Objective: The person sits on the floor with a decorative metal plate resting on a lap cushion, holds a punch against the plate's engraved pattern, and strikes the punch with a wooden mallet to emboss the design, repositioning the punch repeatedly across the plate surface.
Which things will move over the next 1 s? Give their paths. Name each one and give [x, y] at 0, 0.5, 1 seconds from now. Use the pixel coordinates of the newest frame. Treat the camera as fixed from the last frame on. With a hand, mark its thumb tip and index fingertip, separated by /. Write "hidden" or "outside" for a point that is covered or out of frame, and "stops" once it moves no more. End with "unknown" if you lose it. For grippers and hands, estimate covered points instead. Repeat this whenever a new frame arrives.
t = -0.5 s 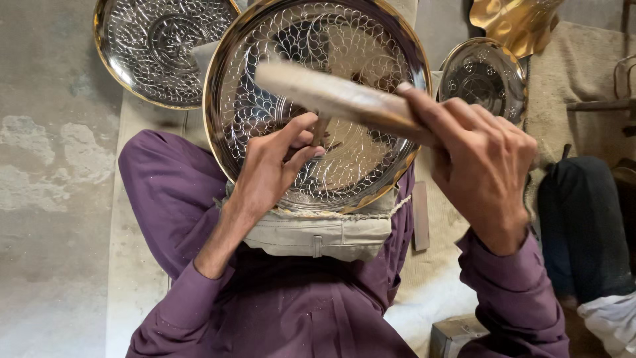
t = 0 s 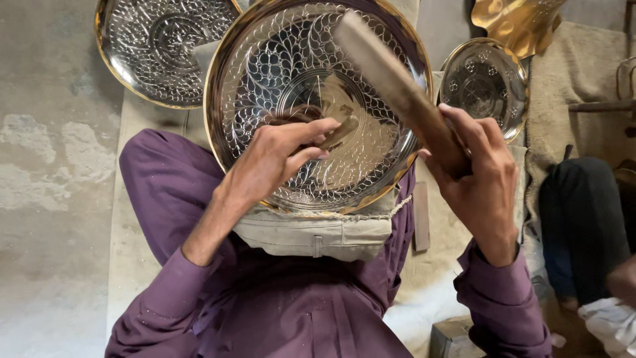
wooden mallet stick: [407, 97] [402, 119] [364, 88]
metal punch: [339, 133] [345, 137] [303, 126]
left hand: [322, 156]/[337, 119] [327, 158]/[347, 124] [306, 149]/[301, 117]
right hand: [425, 153]/[446, 107] [435, 155]/[447, 122] [408, 135]/[407, 87]

